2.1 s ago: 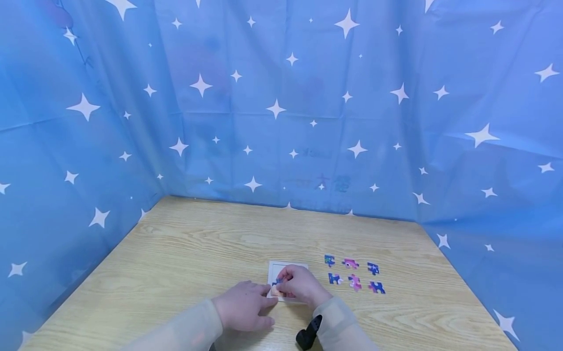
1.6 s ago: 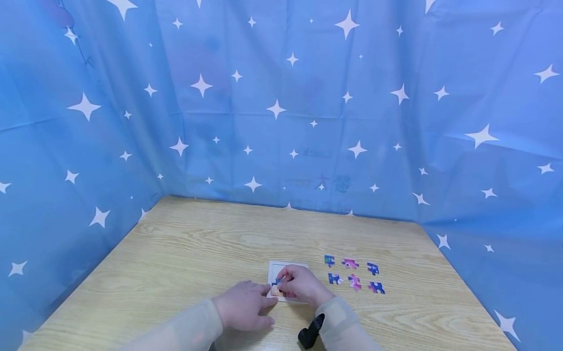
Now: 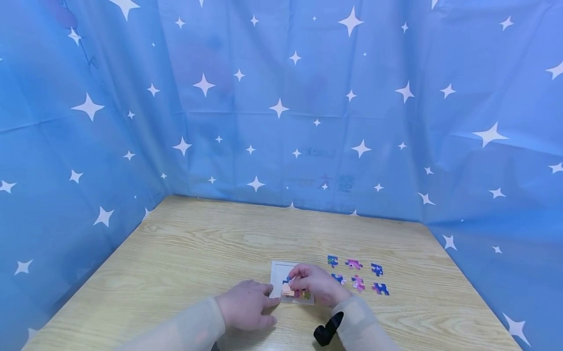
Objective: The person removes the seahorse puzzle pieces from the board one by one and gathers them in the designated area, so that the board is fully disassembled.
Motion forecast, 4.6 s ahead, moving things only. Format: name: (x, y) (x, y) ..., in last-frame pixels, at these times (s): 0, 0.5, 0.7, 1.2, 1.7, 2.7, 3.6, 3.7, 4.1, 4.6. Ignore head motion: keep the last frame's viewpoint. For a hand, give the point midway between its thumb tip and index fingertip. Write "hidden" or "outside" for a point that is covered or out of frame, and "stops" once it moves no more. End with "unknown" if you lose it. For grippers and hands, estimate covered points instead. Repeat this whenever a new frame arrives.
peach and blue puzzle piece: (288, 288) (311, 290) (322, 291) (339, 298) (341, 300) stops
right hand: (295, 281) (319, 284) (329, 285) (346, 293) (349, 296) (353, 293) (297, 286) (295, 286) (295, 291) (296, 292)

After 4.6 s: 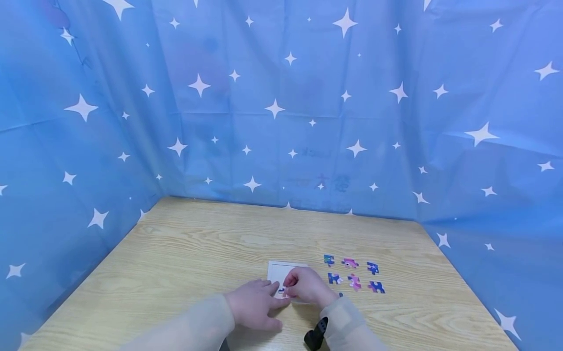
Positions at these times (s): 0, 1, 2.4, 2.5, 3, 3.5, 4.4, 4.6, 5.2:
pink puzzle piece with blue tab: (288, 292) (287, 292) (287, 292) (288, 292) (290, 289) (308, 284) (353, 294) (358, 300) (362, 305)
right hand: (293, 292) (292, 292) (293, 289) (294, 288) (296, 284) (317, 279) (361, 292) (367, 297) (370, 303)

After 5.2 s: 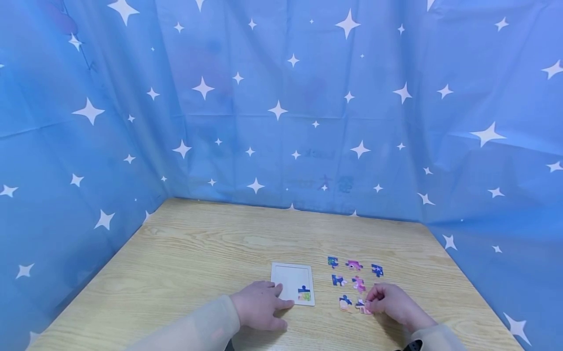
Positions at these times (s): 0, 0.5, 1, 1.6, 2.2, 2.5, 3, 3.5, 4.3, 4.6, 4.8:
right hand: (375, 306) (375, 303) (337, 284) (309, 291) stops

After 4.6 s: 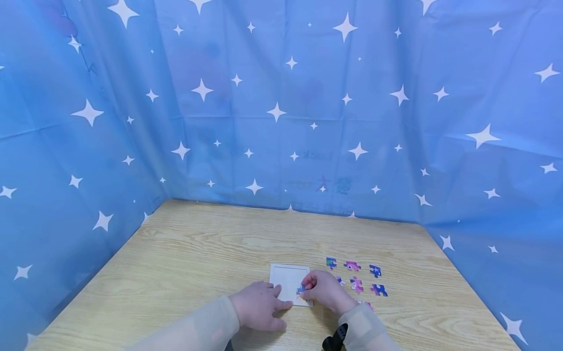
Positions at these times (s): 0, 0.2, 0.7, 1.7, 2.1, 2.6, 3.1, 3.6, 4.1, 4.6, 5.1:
yellow and blue puzzle piece: (302, 292) (302, 293) (302, 292) (304, 291) (317, 291) (337, 293) (357, 293) (379, 302) (390, 310) (389, 308) hidden
right hand: (308, 291) (308, 291) (308, 290) (312, 285) (325, 284) (344, 287) (366, 287) (387, 295) (397, 303) (395, 303) unknown

